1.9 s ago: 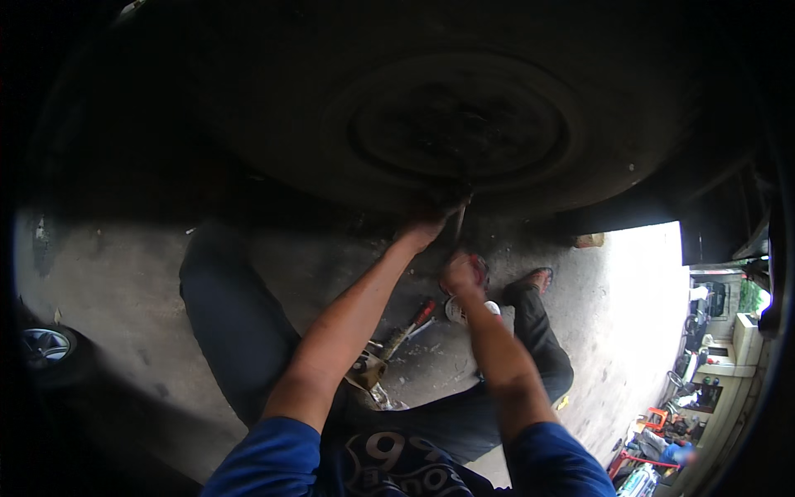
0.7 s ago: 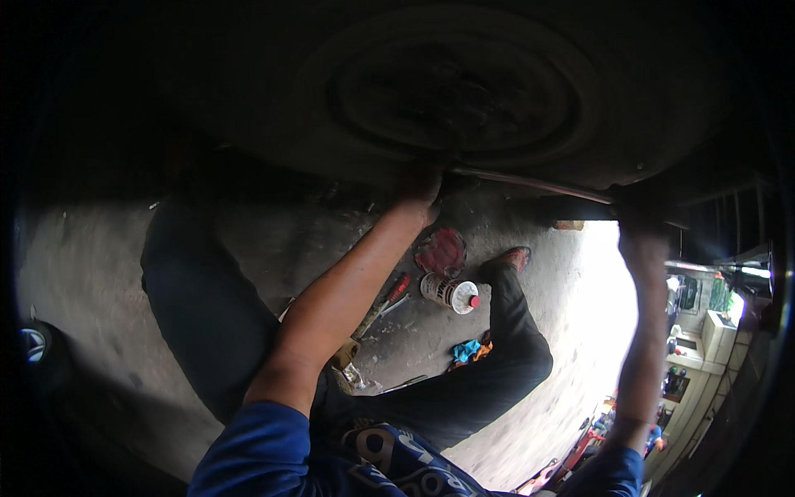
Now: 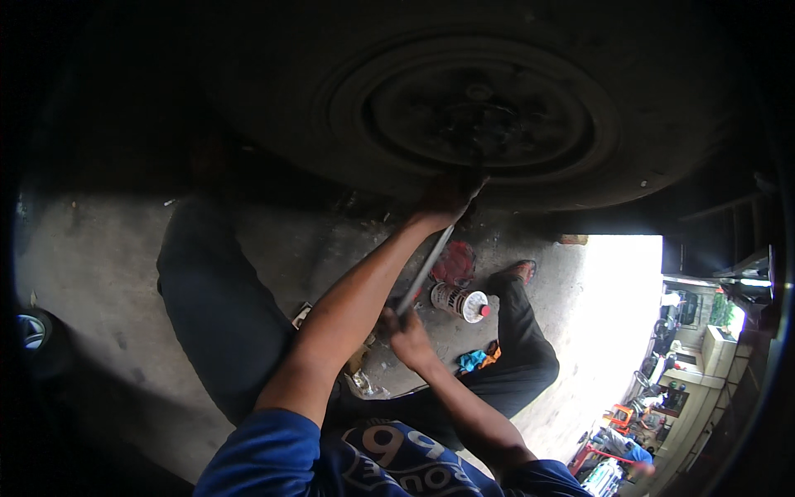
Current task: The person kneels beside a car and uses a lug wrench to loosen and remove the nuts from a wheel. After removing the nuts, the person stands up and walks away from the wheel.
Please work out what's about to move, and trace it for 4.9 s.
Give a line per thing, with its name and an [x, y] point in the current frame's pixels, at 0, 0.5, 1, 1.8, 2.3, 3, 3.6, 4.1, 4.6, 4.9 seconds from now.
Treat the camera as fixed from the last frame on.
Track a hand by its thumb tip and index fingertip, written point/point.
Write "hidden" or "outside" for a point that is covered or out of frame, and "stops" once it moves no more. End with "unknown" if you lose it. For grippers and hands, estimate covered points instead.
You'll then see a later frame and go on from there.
long chrome lug wrench with socket: [430, 262] [576, 222] [432, 240] [561, 258] [563, 206] [456, 296] [583, 245] [570, 211] [422, 250] [472, 313]
left hand: [487, 180]/[478, 183] [478, 161]/[486, 164] [488, 186]/[483, 169] [480, 166]/[476, 160] [478, 164]/[479, 161] [482, 178]/[478, 172] [466, 180]/[473, 176] [480, 193]/[480, 181] [472, 190]/[470, 185] [482, 172]/[483, 180]
right hand: [382, 314]/[392, 305] [629, 254]/[627, 233] [395, 265]/[404, 246] [616, 342]/[620, 306] [622, 236]/[617, 218] [427, 356]/[438, 338] [648, 297]/[642, 268] [632, 243]/[633, 232] [388, 287]/[394, 274] [449, 384]/[462, 344]

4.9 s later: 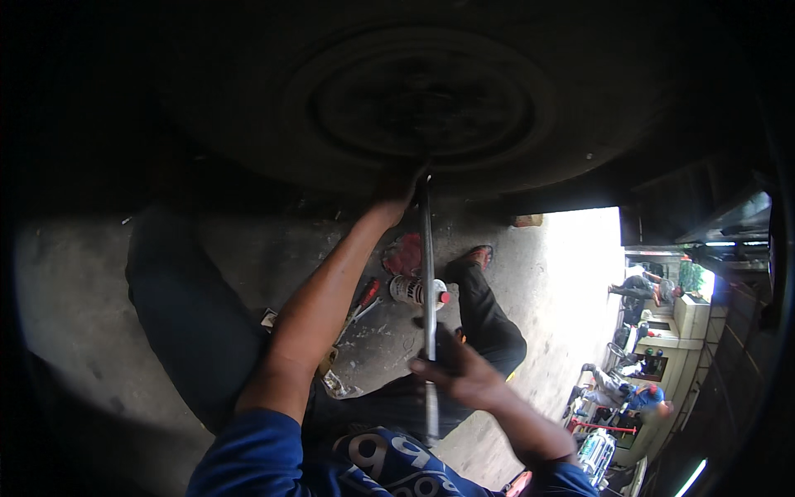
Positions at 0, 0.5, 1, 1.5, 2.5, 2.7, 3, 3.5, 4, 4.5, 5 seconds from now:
long chrome lug wrench with socket: [430, 298] [527, 256] [476, 194] [392, 263] [419, 219] [368, 246] [437, 295] [500, 201] [366, 251] [518, 226] [376, 228]
left hand: [427, 161]/[428, 169] [420, 159]/[423, 157] [419, 170]/[420, 164] [430, 174]/[419, 172] [423, 174]/[416, 167] [430, 174]/[421, 168] [428, 167]/[424, 166] [406, 157]/[402, 152] [432, 177]/[422, 167] [421, 157]/[426, 156] [425, 186]/[419, 172]
right hand: [416, 370]/[424, 330] [581, 330]/[562, 294] [506, 217]/[509, 198] [366, 311]/[374, 303] [407, 248]/[418, 239] [318, 292]/[319, 274] [418, 375]/[435, 332] [550, 228]/[548, 212] [319, 315]/[321, 295] [567, 263]/[567, 249] [343, 267]/[348, 249]

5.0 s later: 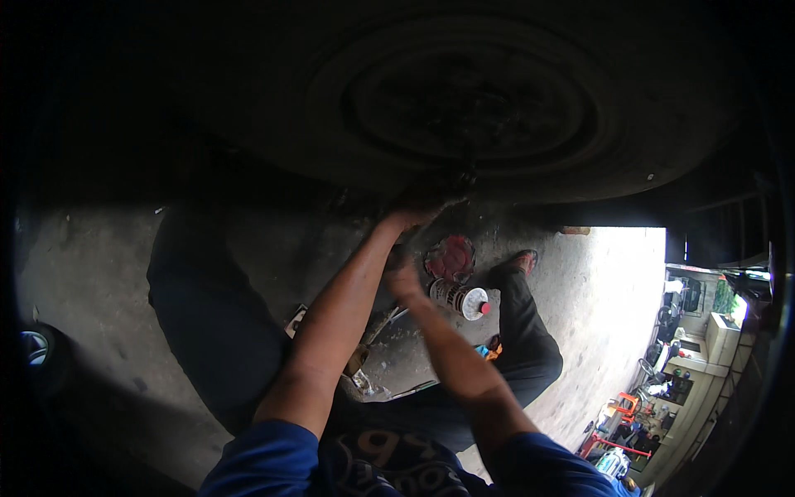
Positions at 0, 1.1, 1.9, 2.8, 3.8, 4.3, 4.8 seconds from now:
long chrome lug wrench with socket: [420, 231] [455, 222] [560, 234] [518, 277] [494, 318] [532, 203] [450, 224]
left hand: [473, 192]/[468, 175] [472, 182]/[466, 171] [470, 160]/[475, 159] [475, 164]/[473, 161] [478, 164]/[477, 165] [474, 155]/[474, 155] [466, 180]/[461, 175]
right hand: [383, 267]/[389, 248] [441, 251]/[448, 234] [596, 269]/[596, 256] [531, 343]/[545, 303] [480, 372]/[502, 326] [567, 229]/[565, 217] [429, 254]/[445, 243]

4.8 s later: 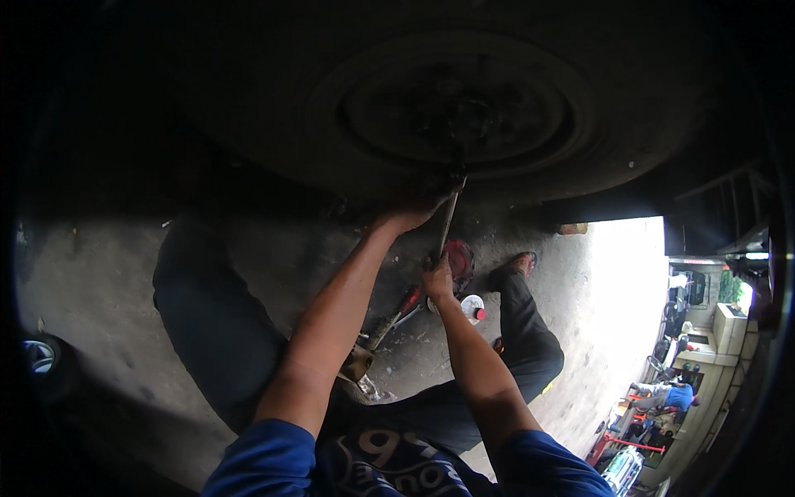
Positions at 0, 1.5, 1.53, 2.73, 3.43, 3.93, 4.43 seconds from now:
long chrome lug wrench with socket: [446, 229] [378, 213] [375, 211] [337, 211] [366, 211] [331, 199] [324, 206]
left hand: [457, 184]/[452, 180] [350, 267]/[329, 256] [341, 264]/[318, 254] [240, 284]/[202, 261] [321, 245]/[299, 231] [262, 238]/[232, 227] [226, 270]/[190, 274]
right hand: [428, 259]/[444, 249] [437, 170]/[445, 164] [438, 167]/[445, 161] [443, 151]/[426, 146] [445, 159]/[445, 155] [461, 148]/[440, 152] [441, 145]/[426, 150]

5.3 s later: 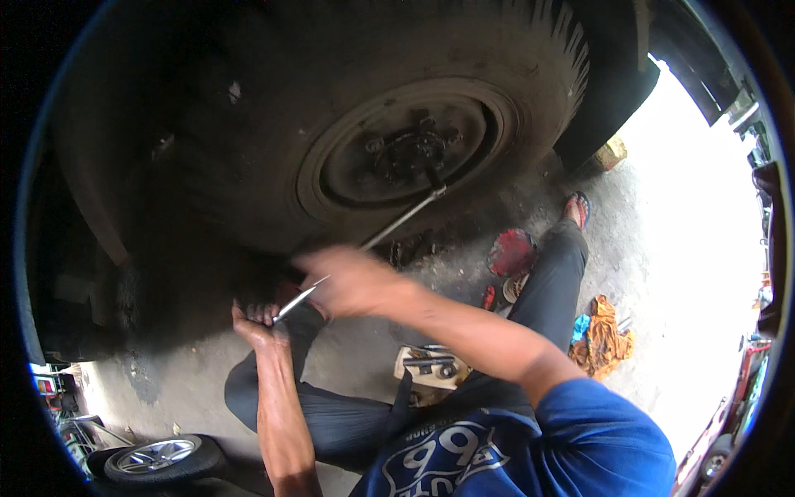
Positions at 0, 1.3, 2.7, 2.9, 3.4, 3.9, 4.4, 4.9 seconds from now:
long chrome lug wrench with socket: [363, 247] [362, 229] [440, 282] [485, 255] [432, 279] [546, 190] [540, 150] [441, 243]
left hand: [232, 298]/[247, 318] [154, 268]/[183, 298] [348, 316]/[328, 312] [478, 283]/[464, 259] [390, 239]/[397, 236] [401, 174]/[416, 158] [392, 155]/[405, 137] [396, 183]/[406, 180]
right hand: [322, 298]/[300, 264] [239, 292]/[232, 292] [553, 186]/[535, 186] [531, 185]/[517, 175] [465, 319]/[469, 304] [608, 207]/[598, 185] [613, 153]/[594, 131] [456, 285]/[462, 277]

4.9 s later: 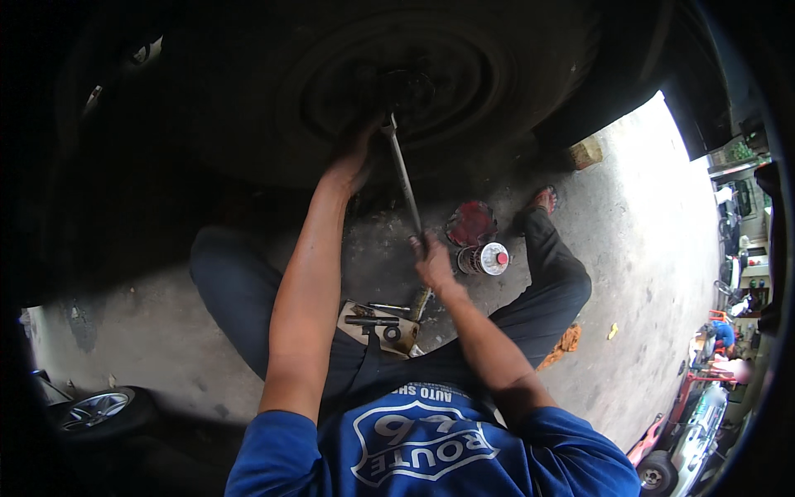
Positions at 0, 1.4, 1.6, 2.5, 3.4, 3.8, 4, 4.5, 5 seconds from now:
long chrome lug wrench with socket: [407, 193] [515, 80] [508, 100] [362, 186] [203, 73] [511, 73] [506, 108] [439, 156] [377, 196]
left hand: [377, 119]/[386, 120] [395, 110]/[391, 100] [411, 128]/[394, 109] [300, 241]/[312, 254] outside/[136, 17] [655, 99]/[648, 34] [589, 152]/[596, 111] [483, 193]/[484, 178] [307, 255]/[308, 258]
right hand: [414, 242]/[421, 235] [649, 56]/[634, 44] [628, 103]/[629, 89] [328, 228]/[341, 212] unknown

